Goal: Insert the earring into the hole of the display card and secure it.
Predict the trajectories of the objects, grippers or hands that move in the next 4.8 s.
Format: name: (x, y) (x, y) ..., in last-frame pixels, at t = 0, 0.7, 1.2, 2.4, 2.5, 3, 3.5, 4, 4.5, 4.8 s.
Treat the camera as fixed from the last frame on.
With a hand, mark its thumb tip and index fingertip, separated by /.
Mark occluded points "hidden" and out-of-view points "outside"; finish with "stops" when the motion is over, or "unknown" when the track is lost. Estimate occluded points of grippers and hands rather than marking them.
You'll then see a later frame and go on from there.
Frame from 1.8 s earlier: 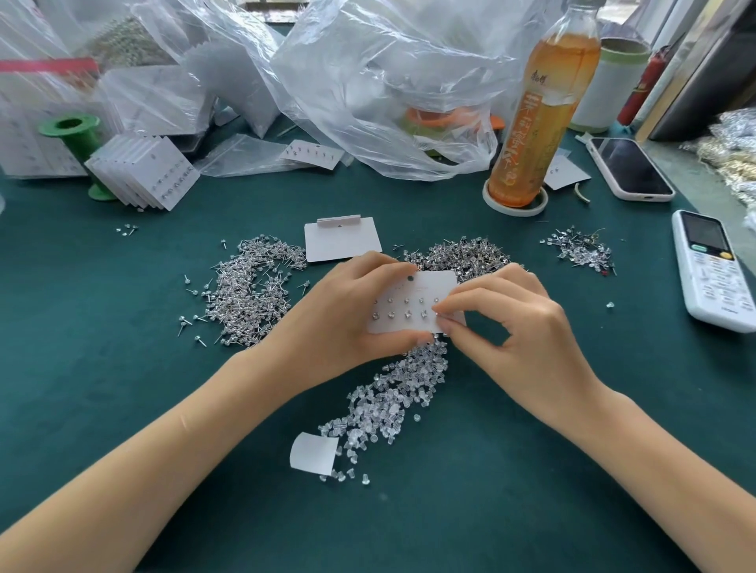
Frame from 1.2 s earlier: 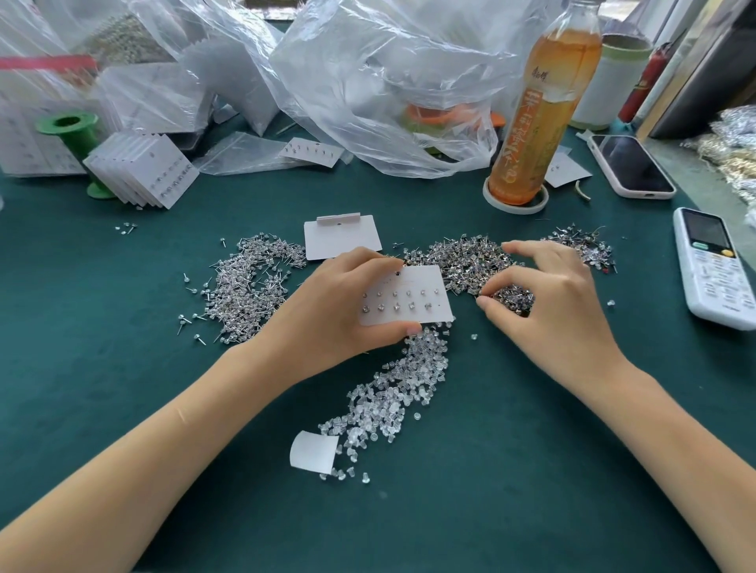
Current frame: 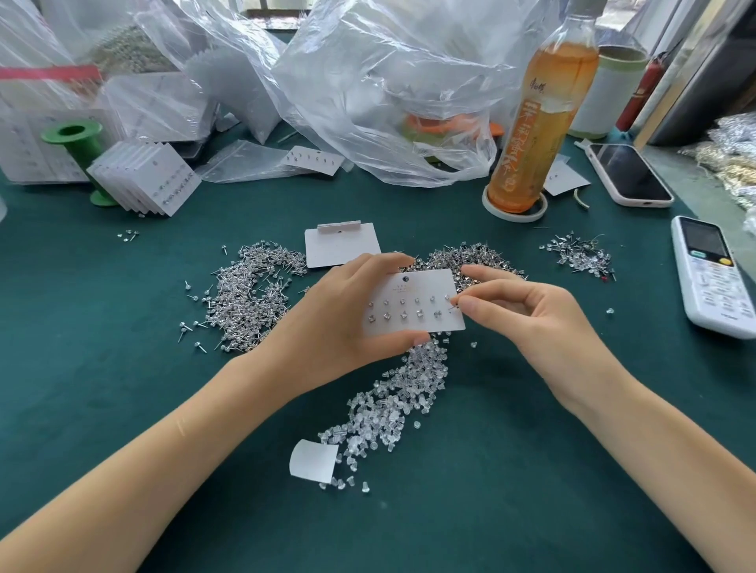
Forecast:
white display card filled with studs: (412, 302) (413, 301) (415, 306) (510, 267) (527, 254) (544, 245) (510, 274) (429, 367) stops
clear plastic earring back: hidden hidden hidden (453, 326) (460, 328) (448, 303) (434, 275) (462, 340) (459, 354) (459, 351)
left hand: (429, 340)/(415, 262) (431, 338)/(416, 259) (429, 345)/(417, 267) (449, 317)/(450, 317) (460, 322)/(461, 322) (479, 337)/(477, 339) (436, 283)/(441, 277) (462, 340)/(463, 322) (460, 353)/(462, 336) (459, 346)/(461, 331)
right hand: (458, 307)/(451, 300) (462, 293)/(473, 275) (437, 310)/(442, 298) (531, 286)/(555, 274) (545, 275)/(572, 263) (559, 267)/(587, 257) (531, 294)/(558, 286) (477, 339)/(467, 353) (471, 346)/(464, 357) (473, 345)/(466, 357)

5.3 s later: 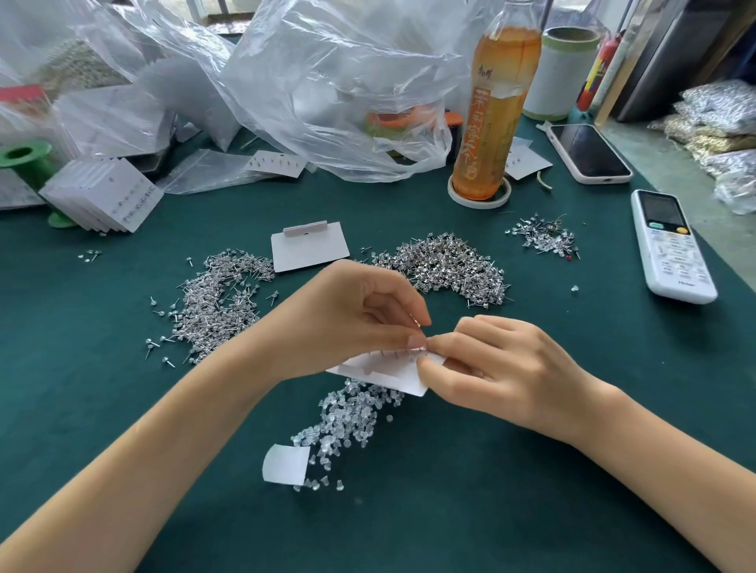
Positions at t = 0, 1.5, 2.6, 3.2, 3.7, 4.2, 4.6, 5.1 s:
white display card filled with studs: (387, 369) (399, 373) (491, 235) (465, 265) (377, 381) (376, 385) (373, 386) (364, 385)
clear plastic earring back: hidden hidden (421, 329) (405, 288) (430, 352) (424, 363) (421, 367) (416, 373)
left hand: (422, 344)/(426, 326) (424, 350)/(430, 338) (421, 331)/(422, 330) (398, 295)/(407, 290) (434, 351)/(441, 345) (423, 361)/(431, 346) (420, 366)/(428, 351) (419, 374)/(423, 361)
right hand: (439, 336)/(425, 350) (437, 343)/(428, 352) (500, 257)/(536, 250) (486, 285)/(514, 270) (432, 348)/(425, 359) (433, 352)/(422, 363) (432, 356)/(420, 366) (426, 361)/(415, 372)

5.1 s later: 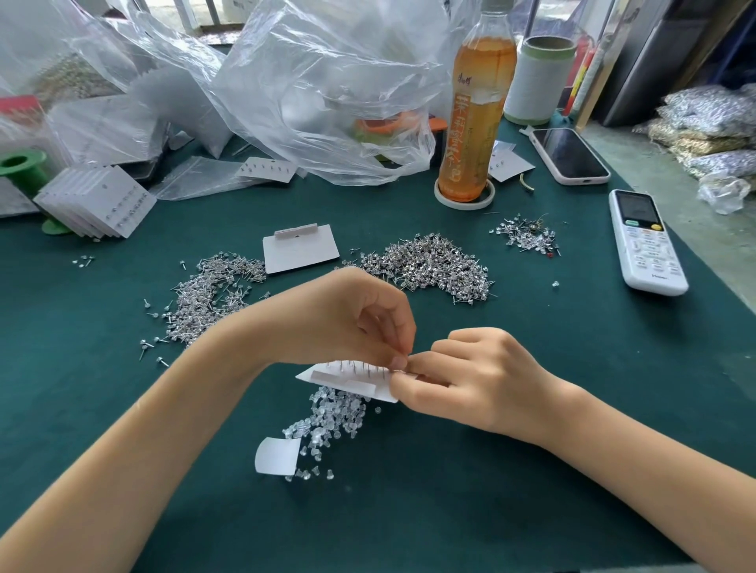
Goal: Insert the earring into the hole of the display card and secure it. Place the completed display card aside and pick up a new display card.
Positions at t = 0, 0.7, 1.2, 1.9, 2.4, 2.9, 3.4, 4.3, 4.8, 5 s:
white display card filled with studs: (352, 378) (349, 367) (354, 366) (357, 378) (358, 375) (362, 349) (364, 274) (134, 202) stops
clear plastic earring back: (402, 365) (398, 340) (399, 334) (401, 345) (403, 346) hidden hidden hidden hidden hidden
left hand: (404, 366)/(408, 354) (395, 347)/(403, 332) (398, 339)/(404, 326) (401, 348)/(404, 337) (403, 352)/(403, 337) (380, 271)/(385, 273) (314, 308)/(317, 309) (115, 228)/(126, 237) (123, 224)/(118, 240) (112, 221)/(111, 244)
right hand: (412, 354)/(400, 363) (399, 350)/(388, 341) (411, 338)/(392, 345) (422, 339)/(393, 354) (423, 337)/(394, 353) (426, 319)/(397, 332) (405, 281)/(397, 263) (160, 203)/(152, 177) (139, 211)/(147, 175) (136, 176)/(136, 163)

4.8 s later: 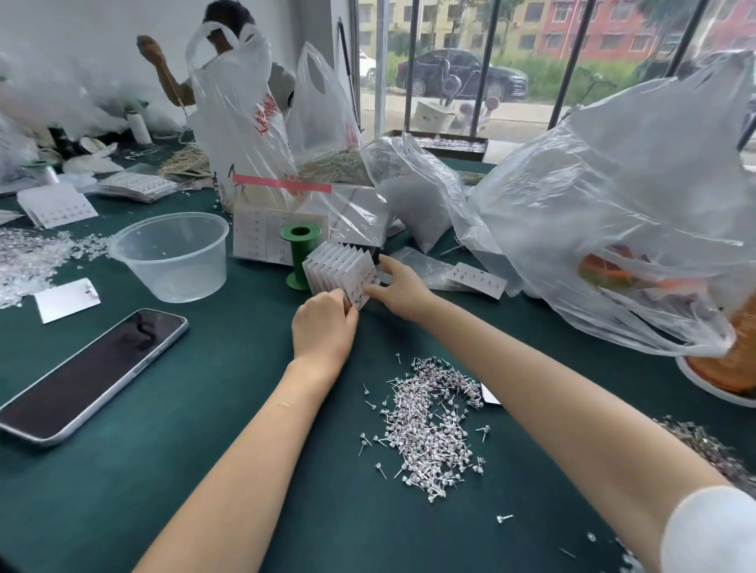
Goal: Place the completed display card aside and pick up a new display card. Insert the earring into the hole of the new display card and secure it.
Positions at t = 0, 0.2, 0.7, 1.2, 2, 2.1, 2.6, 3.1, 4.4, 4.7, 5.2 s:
blank white display card: (490, 395) (490, 395) (521, 378) (513, 375) (531, 366) (504, 368) (441, 399) (452, 409) (493, 453) (489, 449) (473, 420)
rhinestone stud earring: (503, 519) (503, 519) (503, 519) (503, 519) (503, 519) (503, 519) (498, 516) (493, 514) (466, 443) (461, 445) (441, 427)
left hand: (354, 300)/(343, 311) (353, 298)/(343, 316) (527, 395)/(519, 365) (509, 384)/(502, 389) (545, 417)/(527, 332) (525, 422)/(506, 335) (464, 453)/(442, 369) (465, 460)/(449, 377) (508, 512)/(487, 375) (502, 507)/(485, 373) (487, 475)/(456, 350)
right hand: (366, 290)/(378, 260) (395, 271)/(394, 258) (546, 407)/(548, 379) (546, 388)/(545, 389) (530, 393)/(526, 394) (537, 388)/(529, 394) (495, 515)/(491, 497) (498, 523)/(503, 523) (465, 443)/(461, 442) (463, 446)/(461, 447) (514, 387)/(517, 385)

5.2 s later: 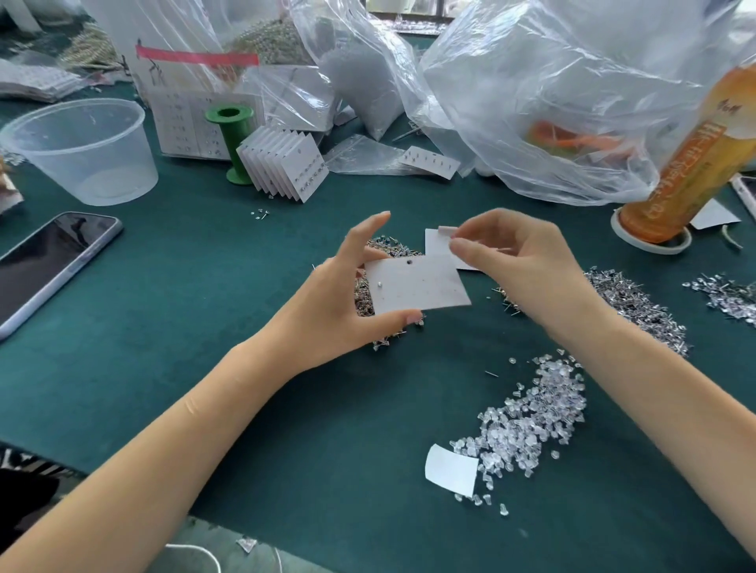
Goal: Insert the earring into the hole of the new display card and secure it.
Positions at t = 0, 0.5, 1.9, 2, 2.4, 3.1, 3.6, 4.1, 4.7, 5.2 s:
blank white display card: (416, 285) (385, 257) (423, 300) (423, 300) (430, 302) (443, 315) (607, 287) (683, 376) (669, 375) (638, 396)
rhinestone stud earring: (379, 285) (354, 263) (391, 300) (392, 301) (396, 302) hidden hidden hidden hidden hidden
rhinestone stud earring: hidden (427, 293) (409, 295) (409, 297) (411, 302) hidden hidden hidden hidden hidden
clear plastic earring back: hidden hidden hidden hidden hidden hidden hidden hidden (544, 359) (596, 354)
left hand: (420, 319)/(391, 211) (395, 291)/(360, 201) (427, 335)/(413, 239) (428, 336)/(413, 238) (431, 335)/(414, 225) (435, 357)/(439, 235) (526, 311)/(522, 198) (538, 358)/(544, 358) (543, 359)/(537, 359) (599, 355)/(593, 363)
right hand: (447, 242)/(450, 240) (429, 290)/(429, 284) (424, 295)/(412, 296) (424, 297)/(414, 298) (412, 273)/(407, 257) (403, 309)/(433, 312) (566, 273)/(619, 289) (647, 359)/(686, 365) (631, 359)/(673, 364) (602, 377)/(670, 380)

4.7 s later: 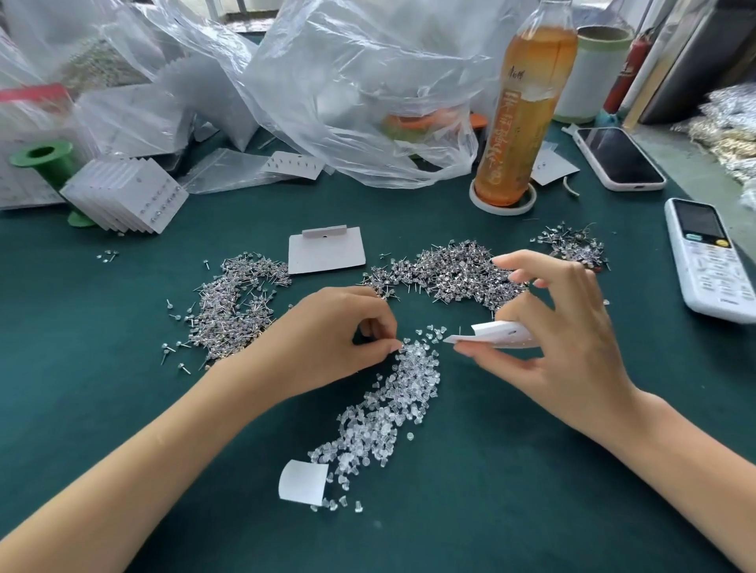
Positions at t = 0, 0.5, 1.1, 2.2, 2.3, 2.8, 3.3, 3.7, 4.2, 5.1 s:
blank white display card: (496, 336) (465, 364) (468, 365) (473, 363) (473, 363) (474, 365) (465, 381) (463, 386) stops
clear plastic earring back: (400, 344) (430, 332) (439, 346) (444, 344) (444, 345) (446, 350) (441, 362) (440, 370) stops
left hand: (400, 344)/(395, 345) (431, 332)/(428, 341) (445, 341)/(443, 355) (447, 340)/(450, 351) (448, 341)/(450, 351) (448, 347)/(448, 353) (442, 361)/(440, 370) (440, 370)/(438, 378) (441, 367)/(439, 378) (442, 375)/(441, 377)
right hand: (460, 329)/(503, 323) (435, 353)/(487, 342) (437, 350)/(486, 344) (448, 345)/(496, 345) (446, 347)/(495, 345) (446, 345)/(495, 347) (440, 364)/(483, 357) (438, 370)/(482, 365) (438, 366)/(480, 362) (435, 376)/(478, 369)

